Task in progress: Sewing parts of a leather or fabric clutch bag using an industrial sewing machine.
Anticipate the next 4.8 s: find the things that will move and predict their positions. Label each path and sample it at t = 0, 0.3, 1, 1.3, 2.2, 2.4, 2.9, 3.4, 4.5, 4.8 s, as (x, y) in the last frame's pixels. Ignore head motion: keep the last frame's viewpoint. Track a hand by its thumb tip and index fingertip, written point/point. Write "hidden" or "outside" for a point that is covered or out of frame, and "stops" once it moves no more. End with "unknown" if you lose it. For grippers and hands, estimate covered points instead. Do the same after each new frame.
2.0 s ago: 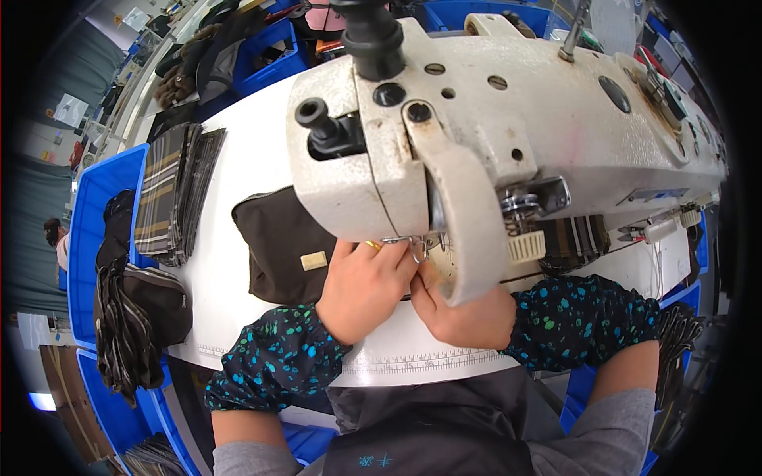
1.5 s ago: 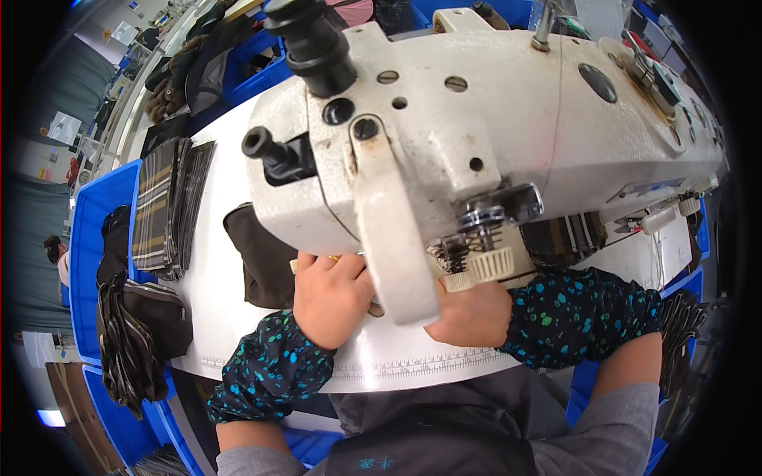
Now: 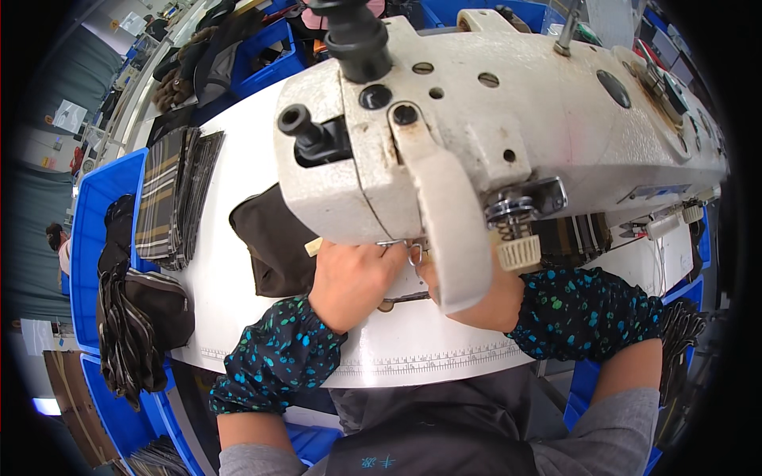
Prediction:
dark brown pouch with gold tag: (307, 240) (308, 241) (295, 243) (353, 327) (364, 321) (367, 321) (366, 305) stops
left hand: (386, 265)/(395, 248) (386, 265)/(394, 250) (353, 263)/(362, 250) (386, 269)/(384, 255) (408, 279)/(409, 258) (410, 278)/(408, 259) (327, 264)/(288, 237) (325, 343)/(300, 329) (392, 366)/(404, 341) (417, 342)/(420, 303)
right hand: (425, 274)/(415, 263) (423, 272)/(416, 264) (422, 290)/(420, 279) (416, 313)/(413, 298) (431, 330)/(424, 312) (439, 320)/(433, 305) (433, 316)/(420, 295) (440, 386)/(449, 382) (440, 396)/(440, 384) (436, 398)/(440, 383)

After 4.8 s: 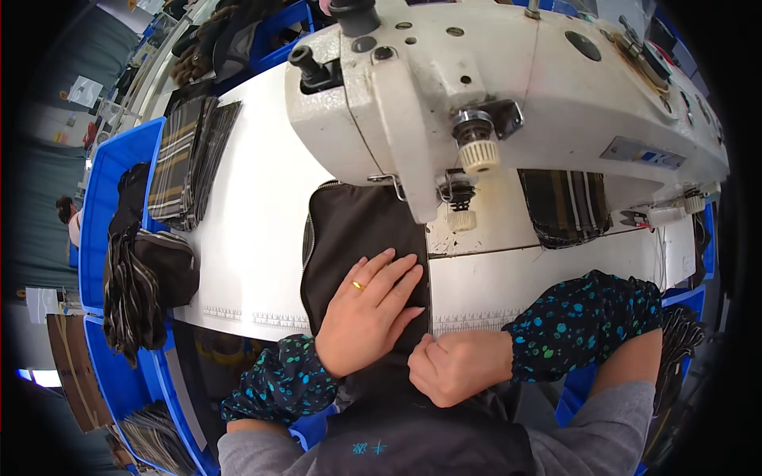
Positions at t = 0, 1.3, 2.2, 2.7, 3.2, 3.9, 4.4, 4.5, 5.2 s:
dark brown pouch with gold tag: (367, 271) (361, 228) (352, 198) (325, 185) (314, 186) (628, 371) (645, 344) (654, 341) hidden
left hand: (413, 309)/(418, 269) (408, 285)/(423, 249) (385, 255)/(407, 239) (378, 210)/(391, 199) (368, 222)/(371, 215) (402, 341)/(409, 338) (400, 322)/(405, 317) (415, 323)/(418, 317) (191, 187)/(184, 185)
right hand: (428, 368)/(433, 353) (428, 332)/(431, 313) (441, 265)/(440, 254) (437, 251)/(440, 247) (413, 242)/(421, 245) (630, 391)/(641, 369) (608, 361)/(636, 340) (626, 345)/(635, 342) (408, 311)/(416, 300)

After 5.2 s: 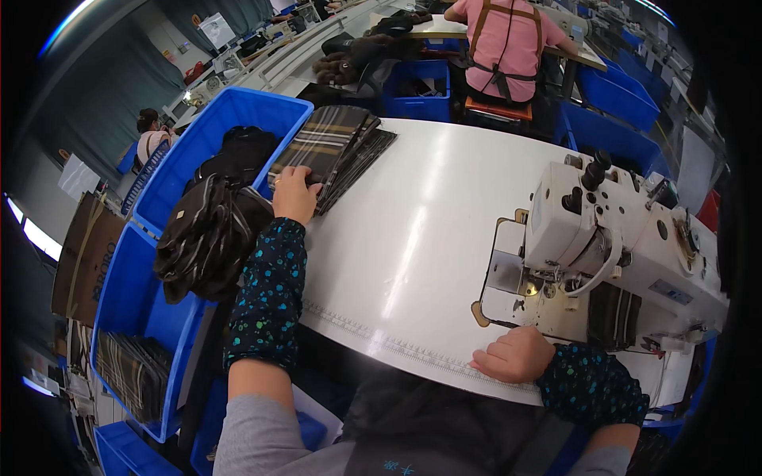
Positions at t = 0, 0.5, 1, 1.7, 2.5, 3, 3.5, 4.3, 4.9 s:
plaid fabric panel: (317, 145) (374, 231) (440, 291) (452, 280) (466, 270) (466, 270) (466, 270) (471, 262) (443, 285)
dark brown zippered pouch with plaid lining: (190, 232) (190, 232) (191, 239) (225, 167) (398, 376) (439, 421) (399, 395) (430, 271) (400, 311)
left hand: (316, 180)/(310, 174) (416, 267)/(398, 266) (234, 187)/(213, 180) (141, 203)/(147, 210) (320, 339)/(331, 354) (451, 428)/(454, 428) (291, 369)/(301, 360) (489, 288)/(479, 258) (458, 284)/(424, 283)
right hand: (476, 364)/(486, 357) (478, 369)/(480, 353) (482, 355)/(488, 324) (484, 344)/(493, 318) (477, 381)/(473, 382) (464, 430)/(464, 429) (508, 407)/(508, 401) (490, 344)/(484, 326) (483, 359)/(479, 347)

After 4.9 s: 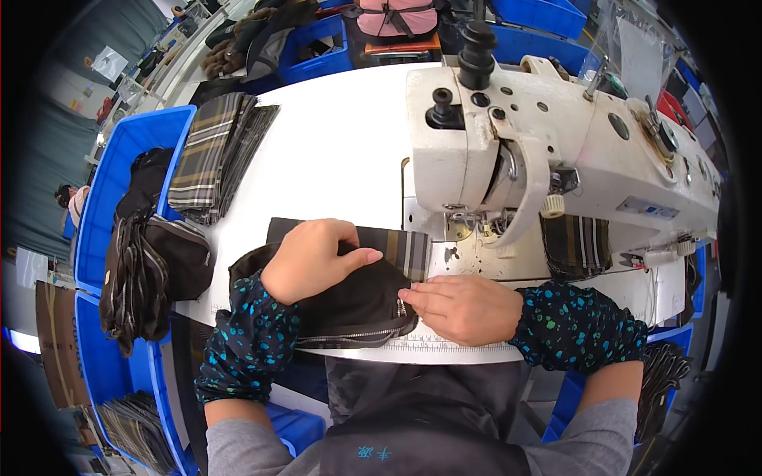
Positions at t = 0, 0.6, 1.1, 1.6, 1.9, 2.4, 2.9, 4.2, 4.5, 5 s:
plaid fabric panel: (357, 256) (361, 259) (359, 275) (360, 278) (358, 273) (360, 273) (359, 274) (363, 256) (367, 250) (367, 249)
dark brown zippered pouch with plaid lining: (324, 295) (337, 279) (347, 272) (348, 275) (348, 269) (350, 265) (350, 266) (358, 238) (362, 232) (363, 228)
left hand: (376, 248)/(342, 257) (383, 264)/(384, 256) (419, 245)/(414, 237) (414, 246)/(406, 238) (412, 235)/(406, 231) (414, 233)/(397, 234) (416, 232)/(400, 228) (406, 220)/(415, 205) (423, 287)/(434, 251) (414, 284)/(427, 260)
right hand: (434, 322)/(425, 309) (432, 289)/(416, 271) (438, 302)/(439, 295) (446, 295)/(438, 280) (442, 297)/(434, 278) (438, 295)/(435, 274) (443, 293)/(435, 272) (456, 271)/(444, 250) (450, 265)/(446, 257) (444, 319)/(441, 294)

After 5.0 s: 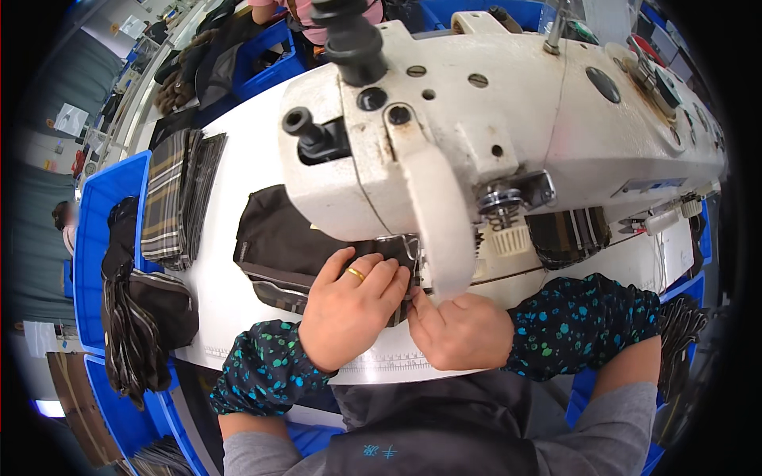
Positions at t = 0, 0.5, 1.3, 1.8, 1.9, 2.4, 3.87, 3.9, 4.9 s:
plaid fabric panel: (331, 274) (326, 282) (328, 275) (326, 270) (324, 260) (316, 250) (316, 251) (316, 251) (325, 298)
dark brown zippered pouch with plaid lining: (325, 250) (326, 259) (324, 247) (321, 241) (320, 233) (310, 228) (311, 230) (311, 230) (308, 268)
left hand: (390, 299)/(400, 271) (401, 304)/(415, 270) (401, 282)/(416, 255) (405, 271)/(416, 246) (399, 264)/(410, 241) (382, 271)/(395, 253) (398, 275)/(411, 251) (399, 275)/(412, 251) (395, 267)/(399, 256)
right hand: (430, 328)/(422, 304) (437, 327)/(431, 312) (438, 305)/(427, 280) (436, 299)/(426, 274) (433, 296)/(423, 265) (433, 297)/(427, 276) (432, 302)/(423, 282) (433, 302)/(423, 282) (430, 282)/(417, 262)

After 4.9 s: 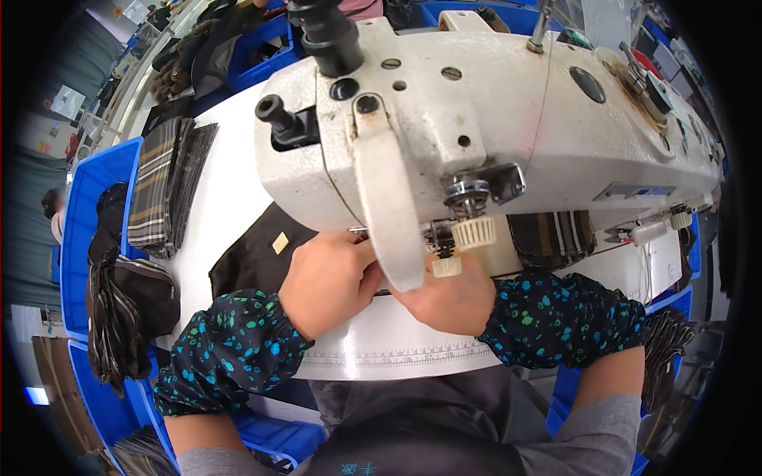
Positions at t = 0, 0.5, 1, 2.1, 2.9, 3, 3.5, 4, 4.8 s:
plaid fabric panel: (304, 290) (308, 314) hidden (373, 336) (375, 339) (372, 339) (365, 339) (362, 325) (361, 320)
dark brown zippered pouch with plaid lining: (289, 259) (284, 267) (283, 258) (332, 310) (333, 305) (332, 304) (336, 296) (333, 276) (330, 264)
left hand: (376, 263)/(380, 253) (375, 246)/(377, 232) (366, 266)/(385, 237) (355, 260)/(346, 250) (371, 286)/(390, 259) (374, 296)/(396, 264) (379, 319)/(393, 295) (380, 288)/(396, 262) (383, 287)/(391, 270)
right hand: (411, 281)/(398, 260) (402, 290)/(387, 270) (402, 289)/(387, 269) (411, 273)/(391, 256) (411, 295)/(409, 286) (409, 301)/(414, 294) (416, 365)/(422, 350) (415, 340)/(419, 323) (412, 333)/(416, 312)

